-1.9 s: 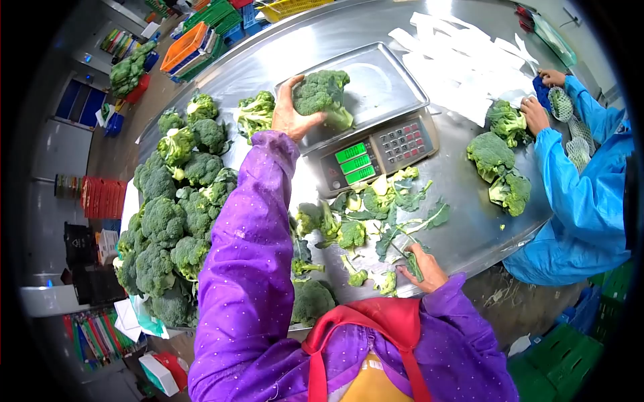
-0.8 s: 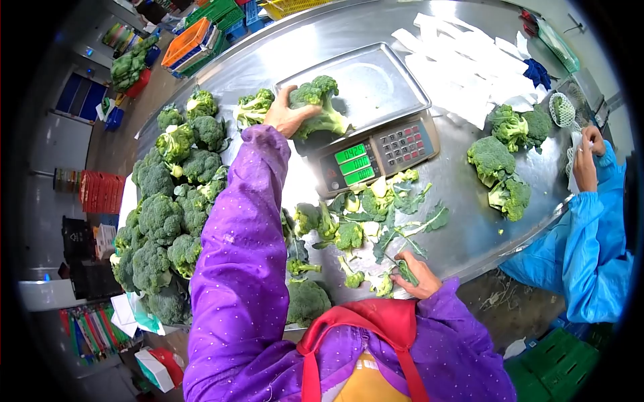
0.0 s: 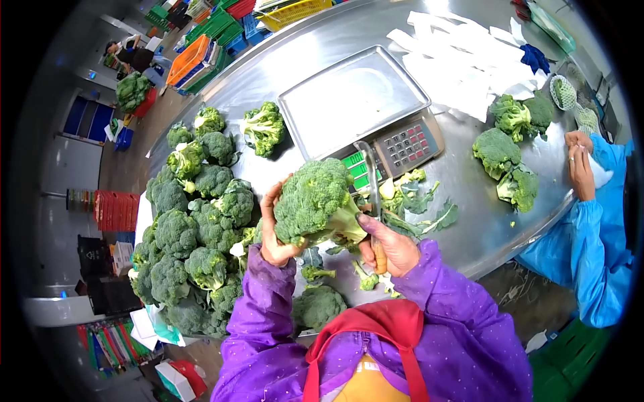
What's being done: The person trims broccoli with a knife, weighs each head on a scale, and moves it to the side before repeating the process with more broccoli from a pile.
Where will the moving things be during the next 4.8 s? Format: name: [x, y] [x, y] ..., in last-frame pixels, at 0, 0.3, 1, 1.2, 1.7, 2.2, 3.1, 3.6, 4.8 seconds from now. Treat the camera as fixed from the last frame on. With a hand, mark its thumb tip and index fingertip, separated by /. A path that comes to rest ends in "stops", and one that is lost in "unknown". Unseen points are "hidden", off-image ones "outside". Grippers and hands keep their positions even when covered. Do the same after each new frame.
knife: [373, 196] [359, 209] [340, 242] [339, 240] [349, 236] [347, 239] [344, 245] [330, 241] hidden
broccoli head: [318, 203] [317, 215] [284, 228] [284, 229] [300, 229] [323, 225] [290, 235] [288, 239] [334, 104]
broccoli leaf: [403, 252] [394, 242] [376, 270] [373, 267] [369, 258] [376, 252] [378, 269] [356, 265] [412, 267]
left hand: [307, 245]/[275, 179] [321, 242]/[290, 194] [307, 243]/[259, 224] [307, 244]/[260, 225] [301, 252]/[279, 226] [312, 249]/[310, 219] [311, 249]/[263, 234] [305, 253]/[260, 244] [334, 117]/[308, 78]
right hand: [363, 217]/[351, 234] [352, 238]/[354, 220] [375, 260]/[368, 242] [374, 262]/[366, 241] [373, 263]/[367, 235] [370, 258]/[371, 238] [371, 268]/[368, 248] [358, 264]/[356, 242] [401, 269]/[406, 248]

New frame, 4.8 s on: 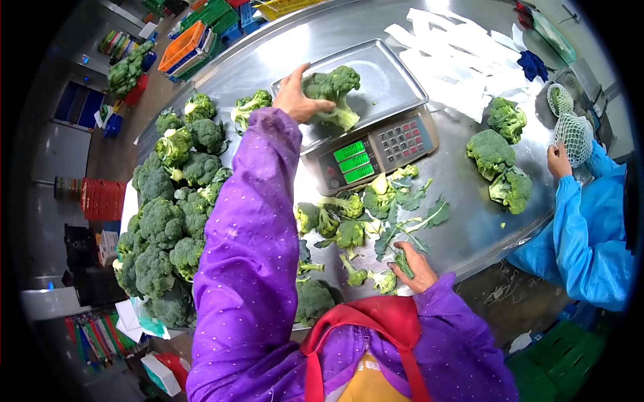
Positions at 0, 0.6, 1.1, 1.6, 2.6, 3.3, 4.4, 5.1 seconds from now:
knife: hidden [396, 257] [396, 249] [394, 250] [388, 251] [313, 235] [387, 245] [379, 251]
broccoli head: [331, 93] [338, 88] [352, 81] [519, 106] [507, 118] stops
broccoli head: [262, 227] [262, 227] [262, 227] [262, 227] [255, 207] [278, 226] [321, 102] [325, 101]
broccoli leaf: [402, 263] [411, 279] hidden hidden hidden hidden hidden hidden
left hand: [330, 107]/[306, 66] [266, 131]/[245, 102] [353, 81]/[330, 59] [525, 121]/[502, 87] [253, 218]/[238, 192] [277, 235]/[265, 219] [326, 115]/[295, 85] [280, 118]/[247, 95]
right hand: [391, 265]/[397, 245] [395, 292]/[403, 265] [395, 279]/[400, 256] [432, 273]/[431, 258] [384, 278]/[383, 267] [345, 254]/[338, 240] [390, 264]/[394, 256] [383, 267]/[386, 258]

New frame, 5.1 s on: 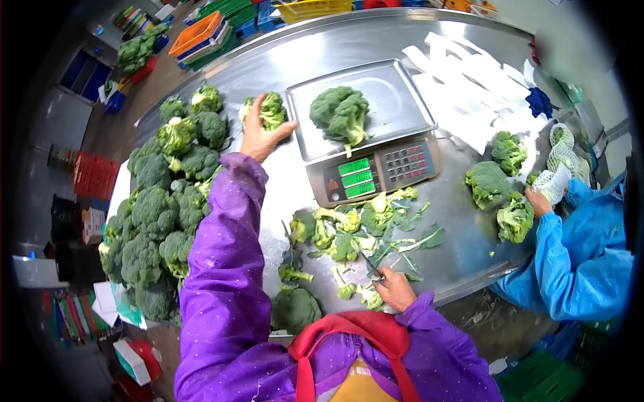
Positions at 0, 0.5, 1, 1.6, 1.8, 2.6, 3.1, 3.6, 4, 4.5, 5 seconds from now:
knife: [371, 267] [386, 272] [374, 272] [358, 273] [366, 270] [379, 278] [375, 281] [382, 278] [383, 275] [383, 271] [352, 275]
broccoli head: [340, 115] [455, 148] [530, 182] stops
broccoli head: [295, 310] [295, 310] [296, 310] [297, 309] [295, 306] [322, 109] [355, 114] [366, 109] [490, 135] [505, 91] [505, 91]
left hand: [294, 125]/[263, 96] [452, 137]/[439, 120] [454, 214]/[454, 179] [299, 336]/[281, 300] [288, 319]/[277, 291] [303, 107]/[293, 111] [286, 103]/[256, 80] [369, 108]/[366, 76] [498, 125]/[489, 122] [245, 279]/[229, 262] [265, 324]/[236, 309]
right hand: [374, 283]/[378, 275] [387, 287]/[391, 278] [394, 290]/[394, 283] [357, 289]/[357, 281] [365, 286]/[366, 277] [383, 281]/[385, 273] [380, 283]/[382, 275] [387, 284]/[389, 276] [399, 289]/[402, 280] [379, 290]/[378, 284] [353, 295]/[351, 287]

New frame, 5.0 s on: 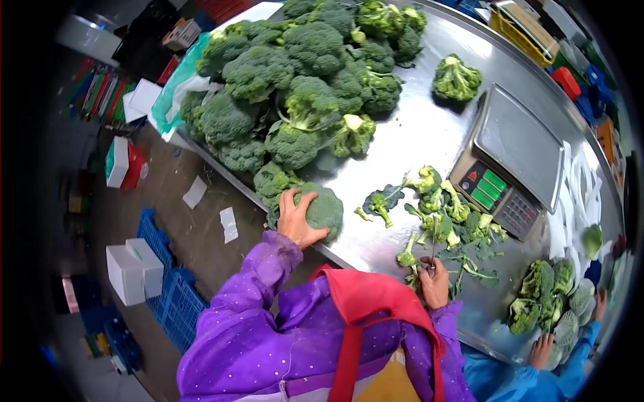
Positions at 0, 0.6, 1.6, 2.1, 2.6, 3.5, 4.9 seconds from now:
knife: [433, 253] [448, 272] [450, 273] [440, 273] [429, 274] [433, 270] [432, 262]
broccoli head: [316, 211] [508, 140] [512, 143] [574, 260] [581, 253] stops
broccoli head: [456, 79] [456, 79] [456, 79] [456, 79] [461, 79] [475, 81] [437, 59]
left hand: [324, 229]/[314, 193] [523, 135]/[510, 114] [516, 154]/[536, 127] [587, 254]/[579, 248] [469, 91]/[451, 64] [461, 93]/[458, 72] [393, 29]/outside
right hand: [420, 268]/[422, 261] [436, 282]/[439, 277] [439, 281]/[441, 276] [436, 286]/[441, 281] [430, 281]/[433, 276] [432, 273]/[435, 269] [430, 268]/[433, 265]

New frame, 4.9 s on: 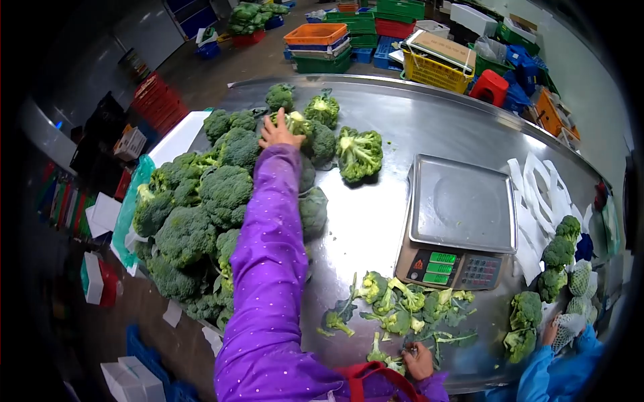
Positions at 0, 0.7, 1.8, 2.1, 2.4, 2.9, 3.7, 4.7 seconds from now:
knife: [404, 348] [408, 346] [411, 347] [419, 352] [431, 358] [433, 361] hidden [434, 336]
broccoli head: [291, 128] [405, 181] [449, 199] [516, 238] [553, 285] [541, 268] stops
left hand: [302, 138]/[280, 110] [402, 199]/[400, 154] [464, 212]/[451, 180] [534, 250]/[529, 223] [554, 302]/[579, 281] [530, 322]/[554, 284] [427, 281]/[429, 262] [261, 310]/[237, 294]
right hand: [403, 354]/[406, 349] [400, 357]/[405, 350] [407, 358]/[411, 352] [413, 363]/[416, 357] [425, 368]/[428, 362] [427, 370]/[430, 363] [488, 309]/[495, 297] [418, 350]/[416, 349]

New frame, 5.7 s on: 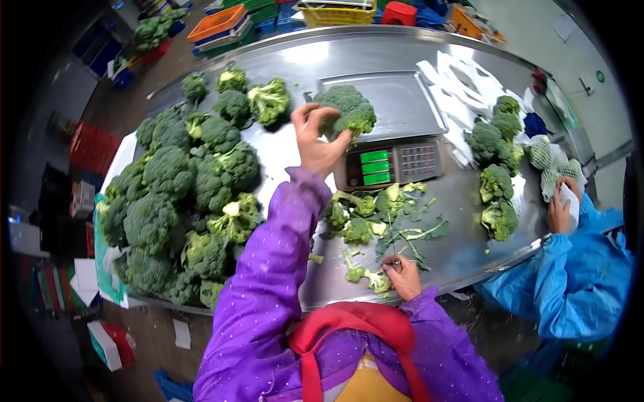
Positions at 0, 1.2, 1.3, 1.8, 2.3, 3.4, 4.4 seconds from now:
knife: [394, 257] [411, 255] [408, 256] [395, 257] [382, 259] [362, 196] [347, 194]
broccoli head: [344, 112] [362, 115] [358, 117] [469, 196] stops
broccoli head: [206, 254] [206, 254] [206, 254] [206, 254] [197, 219] [336, 260] [322, 234]
left hand: [347, 134]/[335, 113] [369, 137]/[374, 96] [354, 124]/[362, 94] [467, 178]/[456, 148] [210, 229]/[188, 205] [336, 282]/[296, 224] [324, 286]/[279, 235]
right hand: [384, 266]/[385, 264] [399, 266]/[400, 266] [399, 266]/[399, 265] [401, 275]/[401, 274] [381, 266]/[381, 266] [377, 233]/[348, 221] [350, 224]/[333, 223]

